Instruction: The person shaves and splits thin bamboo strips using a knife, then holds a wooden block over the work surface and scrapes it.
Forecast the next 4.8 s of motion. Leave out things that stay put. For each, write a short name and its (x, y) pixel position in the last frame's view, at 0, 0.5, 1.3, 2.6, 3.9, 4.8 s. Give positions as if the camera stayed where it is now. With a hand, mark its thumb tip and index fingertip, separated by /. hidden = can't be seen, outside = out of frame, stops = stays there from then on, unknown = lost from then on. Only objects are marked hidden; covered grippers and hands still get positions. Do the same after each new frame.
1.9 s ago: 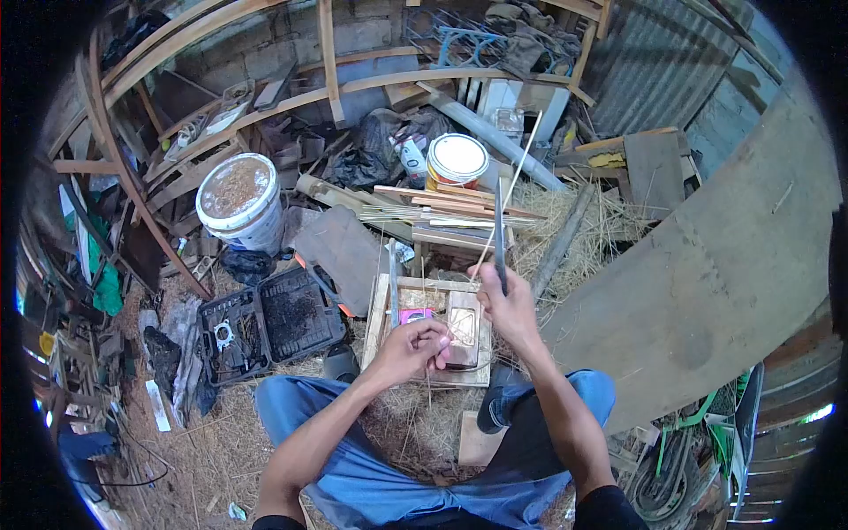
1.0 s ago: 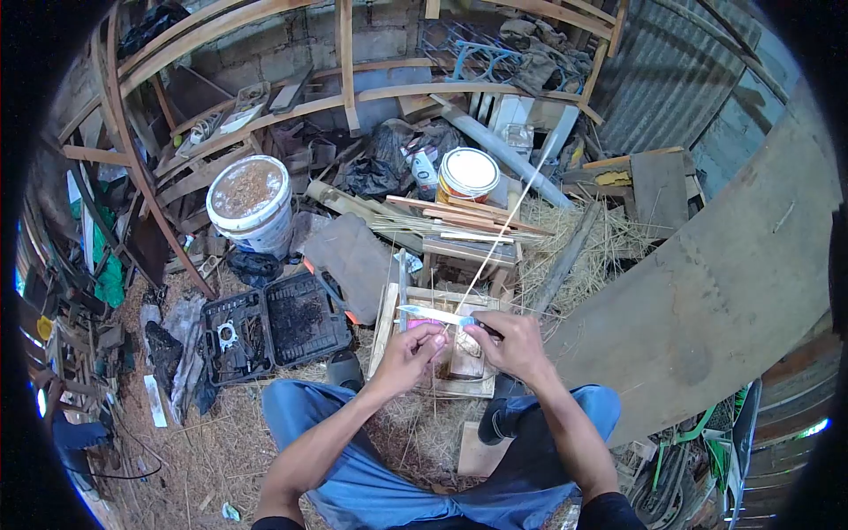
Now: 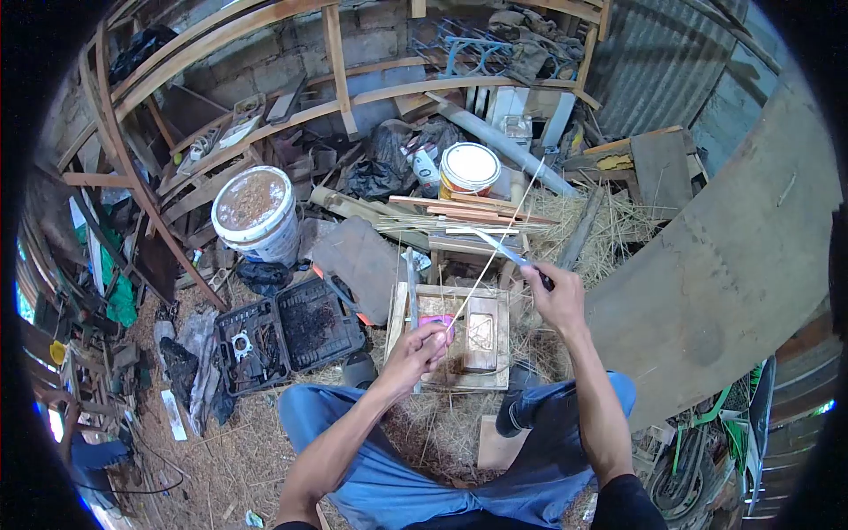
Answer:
black-handled knife: (515, 257) (449, 324) (475, 299) (457, 327) (454, 311) (451, 325)
long thin bamboo strip: (498, 249) (483, 255) (501, 231) (521, 246) (504, 264) (517, 255)
right hand: (527, 267)/(533, 265) (468, 331)/(474, 321) (489, 311)/(490, 308) (471, 329)/(482, 327) (471, 317)/(474, 314) (466, 332)/(469, 328)

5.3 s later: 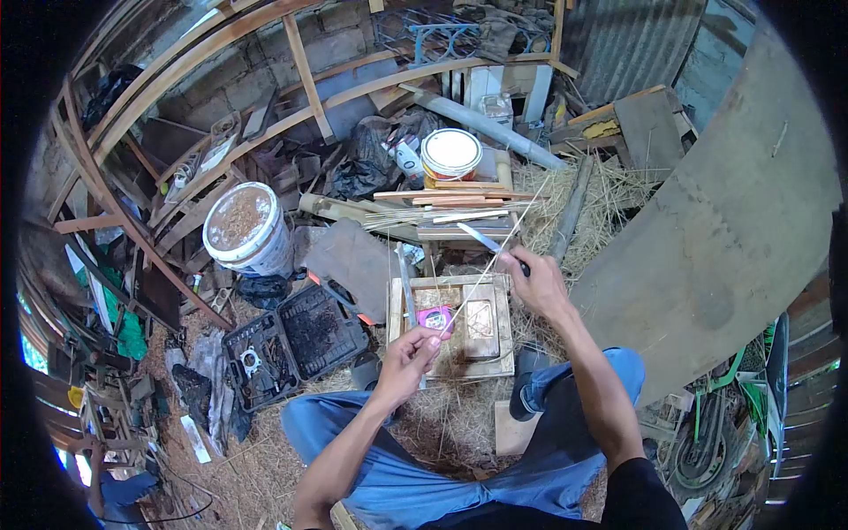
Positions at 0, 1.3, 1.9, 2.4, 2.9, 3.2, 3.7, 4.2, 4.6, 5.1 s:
black-handled knife: (497, 248) (449, 291) (439, 311) (444, 314) (526, 228) (487, 250) (447, 315) (495, 252) (447, 318) (490, 256)
long thin bamboo strip: (498, 252) (476, 221) (496, 228) (500, 236) (497, 245) (509, 240) (487, 225) (499, 254) (472, 251) (473, 270)
left hand: (439, 336)/(449, 333) (427, 321)/(432, 324) (436, 321)/(446, 330) (438, 326)/(445, 336) (426, 333)/(433, 344) (440, 337)/(447, 346) (437, 324)/(449, 305) (448, 341)/(462, 323) (440, 328)/(451, 316) (440, 338)/(450, 318)
right hand: (507, 254)/(508, 257) (461, 302)/(466, 301) (453, 315)/(462, 310) (456, 316)/(461, 315) (529, 236)/(527, 243) (494, 260)/(480, 266) (460, 322)/(460, 309) (504, 263)/(488, 263) (462, 324)/(461, 302) (505, 265)/(505, 260)

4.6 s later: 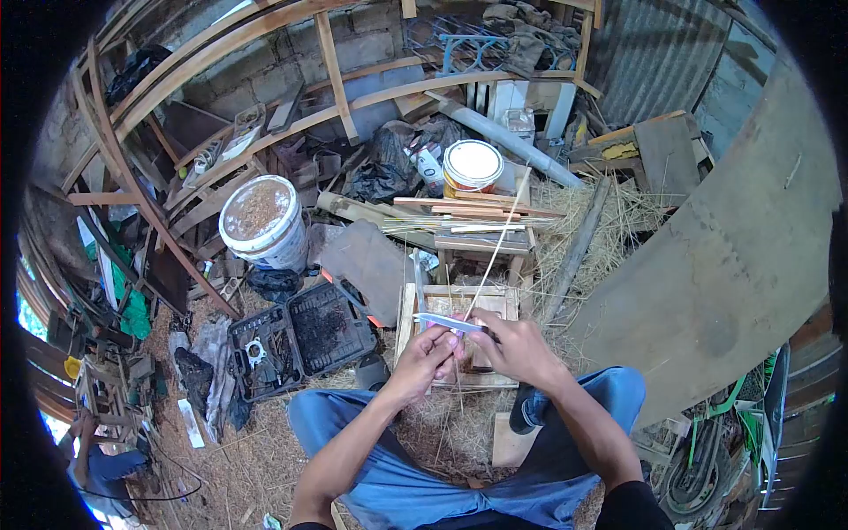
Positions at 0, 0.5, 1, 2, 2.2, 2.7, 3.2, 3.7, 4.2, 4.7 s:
black-handled knife: (462, 326) (508, 269) (477, 303) (458, 326) (456, 324) (523, 259) (485, 283) (468, 315) (488, 298) (529, 260)
long thin bamboo strip: (492, 262) (492, 281) (483, 287) (476, 304) (474, 308) (483, 310) (470, 313) (471, 327) (472, 333) (483, 343)
left hand: (455, 335)/(466, 324) (454, 345)/(465, 326) (449, 341)/(464, 323) (450, 335)/(464, 327) (448, 336)/(462, 330) (453, 348)/(466, 332) (446, 344)/(459, 327) (458, 343)/(464, 338) (459, 347)/(469, 323) (467, 360)/(481, 338)
right hand: (477, 332)/(477, 311) (522, 279)/(522, 274) (488, 308)/(491, 291) (474, 333)/(471, 322) (473, 329)/(469, 315) (535, 269)/(533, 253) (502, 295)/(498, 283) (479, 323)/(474, 319) (497, 304)/(490, 286) (533, 273)/(529, 268)

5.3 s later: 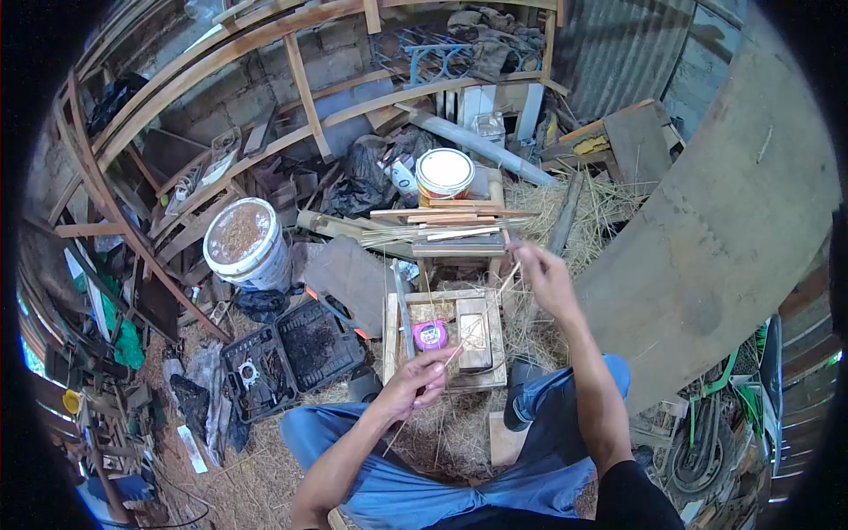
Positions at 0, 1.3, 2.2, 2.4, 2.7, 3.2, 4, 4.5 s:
black-handled knife: (511, 252) (435, 326) (438, 322) (479, 272) (520, 239) (431, 332) (505, 257) (522, 254)
long thin bamboo strip: (458, 348) (477, 278) (463, 281) (465, 291) (477, 298) (463, 279) (467, 299) (477, 302)
left hand: (440, 358)/(457, 344) (427, 342)/(429, 332) (434, 343)/(443, 348) (434, 351)/(443, 357) (433, 355)/(441, 362) (432, 344)/(441, 346) (434, 356)/(439, 360) (435, 357)/(445, 361)
right hand: (523, 249)/(513, 246) (448, 329)/(466, 330) (448, 323)/(464, 322) (486, 275)/(496, 282) (525, 240)/(527, 256) (441, 335)/(453, 331) (504, 259)/(507, 273) (510, 247)/(498, 264)

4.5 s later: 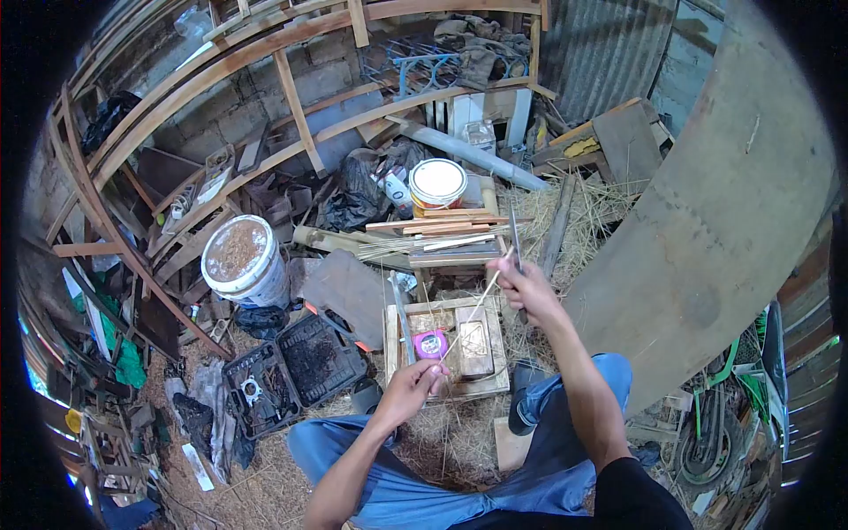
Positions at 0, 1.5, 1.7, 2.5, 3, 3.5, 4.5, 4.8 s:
black-handled knife: (518, 260) (500, 344) (489, 362) (472, 364) (469, 362) (477, 366) (480, 373) (472, 365)
long thin bamboo strip: (476, 309) (375, 333) (403, 335) (409, 339) (409, 348) (410, 344) (399, 342) (411, 338)
left hand: (437, 365)/(447, 369) (424, 329)/(426, 328) (450, 340)/(449, 342) (456, 347)/(456, 349) (461, 354)/(462, 353) (462, 352)/(462, 352) (451, 348)/(451, 352) (459, 346)/(458, 352)
right hand: (506, 253)/(495, 270) (485, 348)/(485, 354) (486, 370)/(491, 366) (480, 383)/(482, 381) (474, 379)/(480, 375) (486, 382)/(491, 373) (486, 387)/(487, 382) (479, 383)/(482, 371)

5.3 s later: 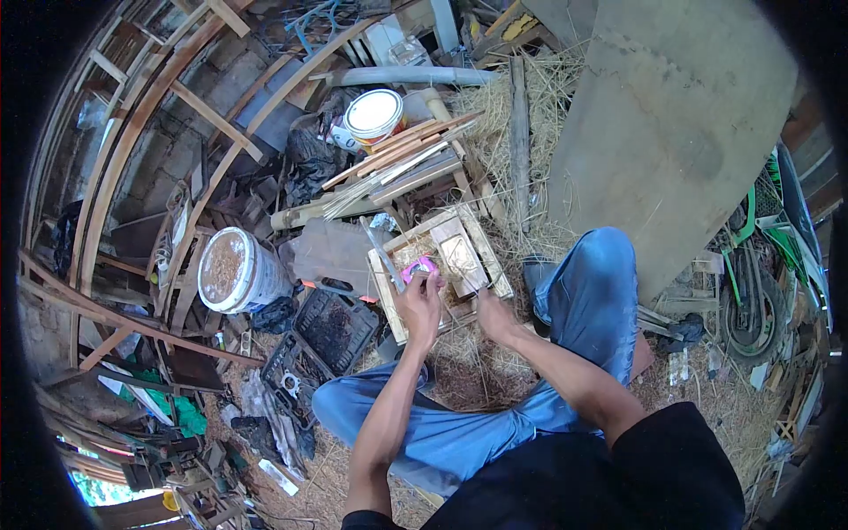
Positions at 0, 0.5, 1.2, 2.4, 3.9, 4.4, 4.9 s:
black-handled knife: (472, 285) (460, 283) (473, 287) (475, 286) (476, 288) (465, 288) (454, 283)
long thin bamboo strip: (380, 280) (375, 280) (386, 283) (390, 294) (397, 301) stops
left hand: (432, 271)/(433, 275) (425, 271)/(429, 275) (435, 275)/(438, 276) (439, 280)/(441, 280) (443, 288)/(445, 286) stops
right hand: (481, 298)/(486, 296) (478, 303)/(481, 294) (484, 300)/(487, 297) (489, 300)/(492, 294) (486, 298)/(489, 294) (477, 301)/(480, 295) (467, 301)/(468, 286)

